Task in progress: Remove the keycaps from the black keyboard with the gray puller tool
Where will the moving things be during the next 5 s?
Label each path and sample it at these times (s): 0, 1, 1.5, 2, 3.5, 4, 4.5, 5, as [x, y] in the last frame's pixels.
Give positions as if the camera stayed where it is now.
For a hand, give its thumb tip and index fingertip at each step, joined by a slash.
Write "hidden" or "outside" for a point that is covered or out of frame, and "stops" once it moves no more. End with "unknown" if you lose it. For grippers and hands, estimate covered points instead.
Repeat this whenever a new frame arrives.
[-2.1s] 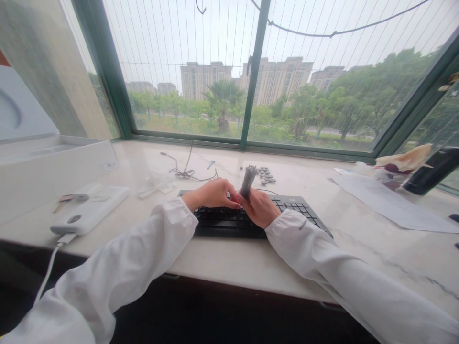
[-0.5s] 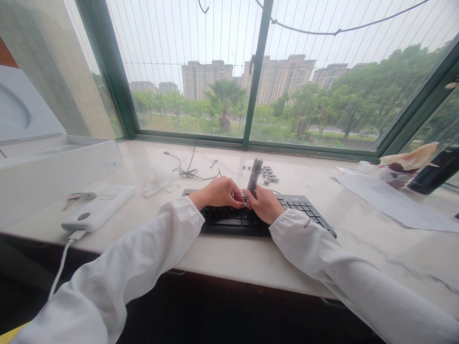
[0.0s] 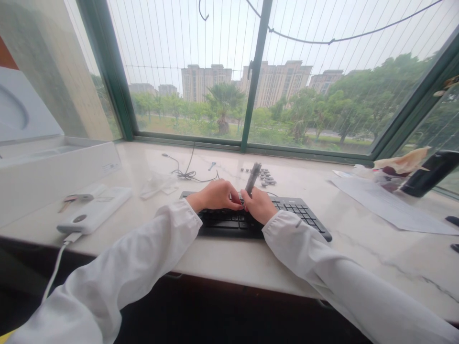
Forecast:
gray keycap puller: [252, 180] [248, 180] [250, 180] [246, 183] [248, 184] [259, 171] [278, 160] [280, 181]
right hand: [243, 191]/[243, 199] [239, 194]/[240, 194] [241, 193]/[241, 192] [238, 196]/[238, 196] [239, 197]/[238, 198] [247, 184]/[247, 185] [274, 172]/[273, 182] [282, 200]/[289, 198]

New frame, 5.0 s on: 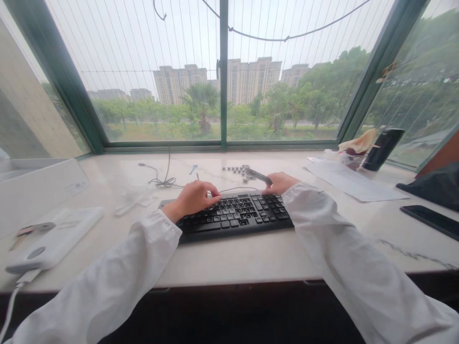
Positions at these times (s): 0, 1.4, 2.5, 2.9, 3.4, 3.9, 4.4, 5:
gray keycap puller: [258, 176] [237, 175] [240, 173] [241, 173] [256, 159] [270, 158] [269, 157] [265, 158]
black keycap: hidden [228, 197] [228, 194] [229, 193] [220, 187] [212, 184] [227, 169] [229, 169]
left hand: [220, 198]/[218, 200] [235, 203]/[223, 195] [230, 197]/[229, 190] [227, 196]/[228, 190] [220, 191]/[219, 188] [217, 186]/[215, 183] [228, 173]/[228, 172] [229, 173]/[229, 171]
right hand: [262, 193]/[268, 190] [233, 197]/[241, 191] [234, 198]/[241, 189] [233, 192]/[243, 189] [247, 168]/[248, 174] [260, 157]/[256, 170] [260, 158]/[254, 171] [258, 159]/[251, 172]

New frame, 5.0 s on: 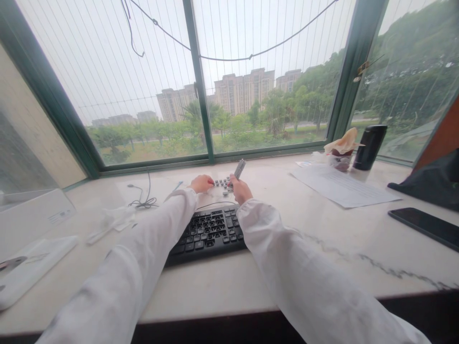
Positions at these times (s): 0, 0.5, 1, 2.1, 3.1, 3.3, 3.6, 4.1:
gray keycap puller: [238, 171] [240, 170] [232, 175] [214, 189] [209, 196] stops
left hand: [212, 187]/[214, 184] [210, 184]/[211, 180] [193, 208]/[192, 210] [199, 235]/[201, 228] [199, 232]/[200, 231] stops
right hand: [230, 173]/[227, 186] [231, 171]/[225, 185] [212, 187]/[220, 191] [201, 209]/[211, 210] [198, 218]/[207, 218] [199, 217]/[207, 217] [200, 218]/[207, 218] [201, 215]/[208, 218]

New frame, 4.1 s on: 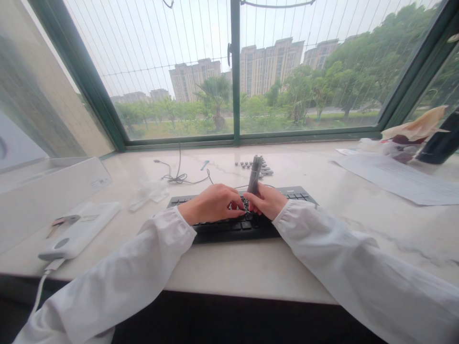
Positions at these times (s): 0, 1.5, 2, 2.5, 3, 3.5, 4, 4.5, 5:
right hand: [242, 195]/[250, 199] [243, 196]/[247, 198] [245, 192]/[249, 196] [245, 191]/[251, 197] [244, 191]/[247, 199] [243, 193]/[246, 198] [242, 205]/[247, 204] stops

